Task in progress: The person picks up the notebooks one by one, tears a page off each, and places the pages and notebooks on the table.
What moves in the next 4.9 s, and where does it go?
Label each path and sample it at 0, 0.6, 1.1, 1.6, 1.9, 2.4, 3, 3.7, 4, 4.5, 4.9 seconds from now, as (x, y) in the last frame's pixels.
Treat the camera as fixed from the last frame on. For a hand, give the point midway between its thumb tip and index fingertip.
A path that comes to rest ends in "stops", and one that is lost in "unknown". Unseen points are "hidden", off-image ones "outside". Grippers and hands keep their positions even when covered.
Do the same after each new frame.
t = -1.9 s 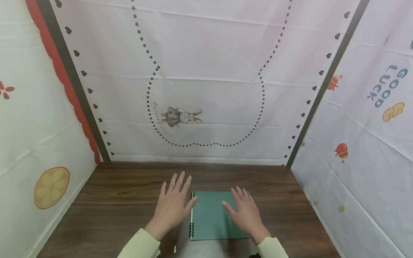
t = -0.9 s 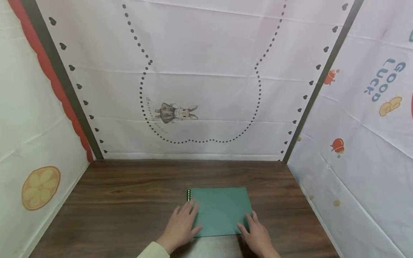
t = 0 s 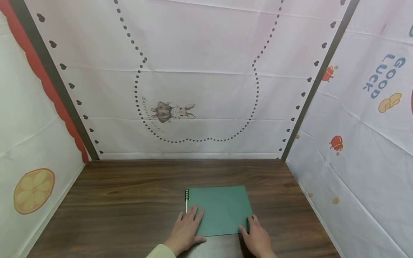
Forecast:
left hand: (197, 223) (198, 223) (198, 226) (197, 226) (198, 227) (195, 226) (195, 224) (195, 220) (193, 217) (191, 214) (189, 213)
right hand: (235, 221) (235, 219) (234, 219) (233, 219) (233, 219) (236, 218) (242, 212) (245, 208) (232, 213) (223, 222) (223, 222)

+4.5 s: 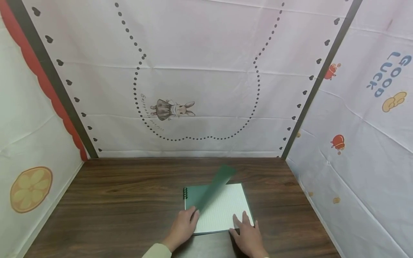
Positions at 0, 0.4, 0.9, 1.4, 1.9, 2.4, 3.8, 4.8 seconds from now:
green spiral notebook: (216, 207) (216, 207) (213, 204) (203, 204) (194, 205) (188, 206) stops
left hand: (190, 214) (188, 212) (181, 212) (171, 220) (166, 226) (166, 226) (160, 211) (165, 204)

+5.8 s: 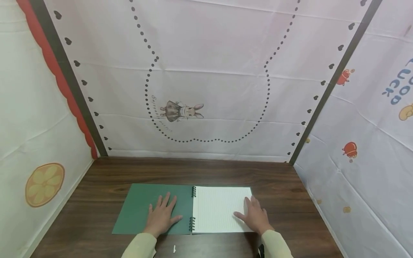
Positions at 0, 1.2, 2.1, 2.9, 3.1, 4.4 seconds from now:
right hand: (232, 204) (230, 197) (229, 199) (221, 201) (222, 202) (227, 201)

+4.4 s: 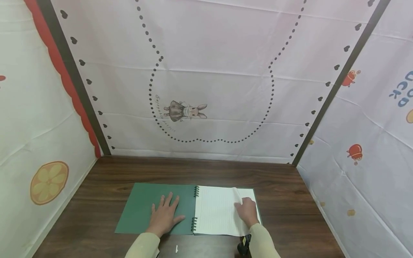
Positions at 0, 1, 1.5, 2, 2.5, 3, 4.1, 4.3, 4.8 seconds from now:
white lined page: (223, 210) (225, 211) (225, 211) (226, 212) (227, 213) (228, 212) (230, 212) (232, 211) (234, 208)
right hand: (230, 201) (233, 202) (226, 203) (229, 211) (233, 212) (234, 212) (236, 212) (235, 210) (236, 208)

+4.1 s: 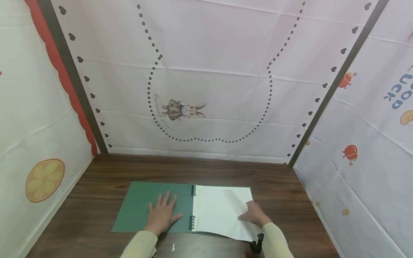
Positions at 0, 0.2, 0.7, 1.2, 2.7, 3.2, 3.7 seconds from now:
white lined page: (227, 211) (229, 211) (231, 207) (226, 209) (205, 219) (199, 225) (195, 228)
left hand: (171, 204) (171, 204) (181, 197) (192, 199) (167, 212) (160, 218) (155, 220)
right hand: (233, 211) (232, 210) (233, 207) (231, 209) (229, 208) (223, 214) (219, 216)

